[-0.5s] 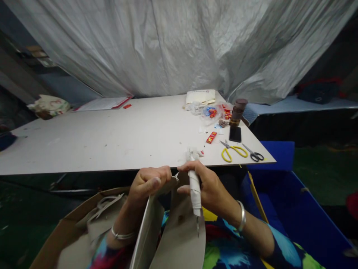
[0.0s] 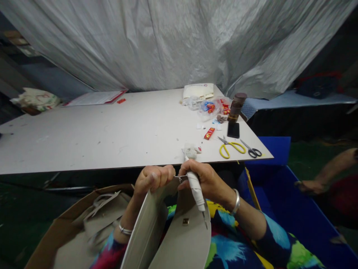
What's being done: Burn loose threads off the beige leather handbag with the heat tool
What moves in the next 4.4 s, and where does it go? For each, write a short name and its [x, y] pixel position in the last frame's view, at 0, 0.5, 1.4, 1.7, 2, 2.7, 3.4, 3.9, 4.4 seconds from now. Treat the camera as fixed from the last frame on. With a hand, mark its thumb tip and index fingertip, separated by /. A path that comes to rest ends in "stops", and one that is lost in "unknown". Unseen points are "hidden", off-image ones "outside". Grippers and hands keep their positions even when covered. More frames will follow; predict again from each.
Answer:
white pen-shaped heat tool: [196, 191] [199, 191] [196, 187] [197, 185] [202, 182] [208, 157] [203, 156] [210, 153] [207, 159]
beige leather handbag: [168, 228] [170, 224] [173, 213] [177, 206] [181, 202] [179, 200] [178, 200] [178, 203] [180, 205]
left hand: [154, 175]/[152, 193] [159, 174]/[155, 193] [185, 186]/[186, 179] [186, 179]/[185, 181] [187, 175]/[184, 182] [187, 171]/[186, 175] [188, 172]/[187, 176] [190, 174]/[188, 177] [193, 175]/[191, 179]
right hand: [178, 187]/[182, 179] [182, 186]/[184, 180] [185, 179]/[187, 176] [185, 178]/[188, 175] [189, 174]/[192, 171] [196, 153]/[197, 153] [193, 153]/[194, 153] [197, 152]/[198, 157] [195, 161]/[197, 168]

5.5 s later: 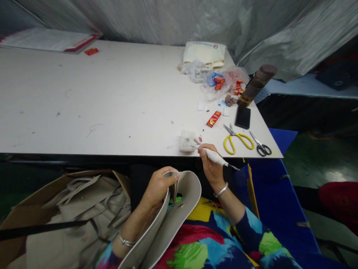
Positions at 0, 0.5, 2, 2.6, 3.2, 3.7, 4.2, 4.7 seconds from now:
white pen-shaped heat tool: [214, 157] [207, 154] [205, 186] [205, 181] [215, 193] [237, 198] [200, 231] [167, 214]
beige leather handbag: [164, 220] [161, 221] [155, 225] [164, 233] [166, 247] outside [104, 224] [130, 197]
left hand: [183, 175]/[178, 176] [180, 174]/[175, 174] [177, 174]/[173, 174] [181, 178]/[178, 180] [187, 187]/[187, 185] outside unknown
right hand: [201, 148]/[199, 151] [194, 148]/[194, 149] [183, 186]/[181, 184] [185, 175]/[185, 176] [185, 187]/[191, 184] [212, 179]/[205, 174] [175, 214]/[173, 207] [162, 204]/[160, 203]

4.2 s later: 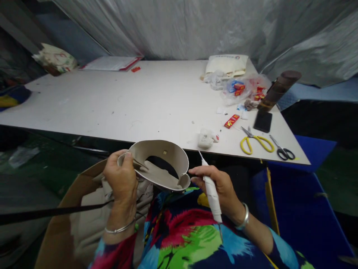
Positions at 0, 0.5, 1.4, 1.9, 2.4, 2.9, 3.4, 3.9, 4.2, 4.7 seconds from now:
white pen-shaped heat tool: [212, 194] [186, 187] [192, 185] [195, 181] [200, 177] [235, 156] [228, 149] [225, 148] [223, 147] [232, 147]
beige leather handbag: [145, 178] [160, 170] [160, 187] [155, 204] [166, 194] [157, 196] [180, 191] [181, 191] [182, 192] [181, 195]
right hand: [193, 181]/[192, 174] [182, 179]/[181, 177] [187, 179]/[182, 177] [184, 175]/[186, 168] [190, 166]/[193, 163] [222, 146]/[219, 148] [215, 142]/[216, 143] [212, 142]/[213, 142] [211, 143]/[212, 142] [215, 144]/[214, 147]

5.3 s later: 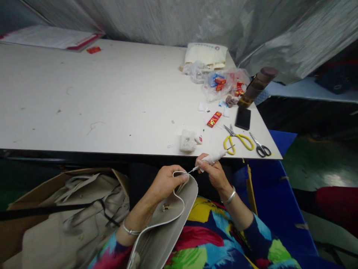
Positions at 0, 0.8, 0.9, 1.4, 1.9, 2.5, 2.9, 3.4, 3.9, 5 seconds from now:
white pen-shaped heat tool: [211, 158] [220, 158] [218, 157] [209, 154] [217, 152] [204, 159] [204, 175] [203, 183] [201, 194] hidden
beige leather handbag: [165, 224] [164, 221] [163, 221] [159, 222] [156, 224] [157, 226] [154, 227] [160, 231] [159, 249] hidden
left hand: [189, 177]/[187, 178] [184, 174]/[182, 175] [184, 175]/[182, 175] [178, 174]/[176, 175] [178, 175]/[176, 174] [179, 176]/[176, 175] [177, 175]/[174, 172] [181, 177]/[179, 176] [183, 186]/[179, 184] [139, 166]/[145, 165]
right hand: [198, 161]/[197, 167] [205, 152]/[203, 155] [204, 149]/[202, 151] [196, 148]/[196, 148] [200, 150]/[198, 153] [186, 163]/[187, 167] [183, 176]/[184, 176] [190, 174]/[187, 170] [179, 191]/[187, 184] unknown

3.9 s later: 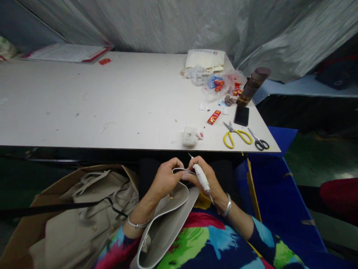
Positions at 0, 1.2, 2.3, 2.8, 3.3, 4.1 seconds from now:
white pen-shaped heat tool: [201, 177] hidden hidden hidden hidden [209, 202]
beige leather handbag with clasp: [98, 191] [98, 191] [97, 192] [65, 213] [91, 217] [144, 225]
left hand: [186, 172]/[182, 171] [147, 159]/[152, 158] [100, 173]/[96, 174] outside/[3, 206] unknown

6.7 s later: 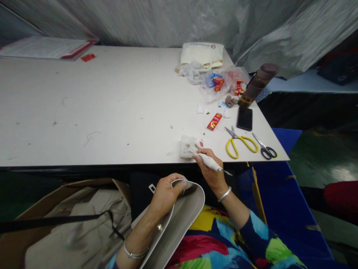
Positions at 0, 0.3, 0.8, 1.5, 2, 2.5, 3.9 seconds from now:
white pen-shaped heat tool: [209, 162] [218, 162] [217, 170] [212, 169] [216, 166] [209, 162] [209, 177]
left hand: [187, 184]/[187, 183] [188, 185]/[187, 185] [194, 187]/[193, 188] [191, 190]/[190, 192] [183, 180]/[181, 180] [182, 181]/[180, 180] [185, 183]/[182, 182]
right hand: [194, 156]/[196, 155] [200, 156]/[201, 156] [200, 172]/[200, 176] [196, 170]/[198, 178] [201, 158]/[200, 158] [195, 157]/[195, 155] [190, 180]/[193, 183]

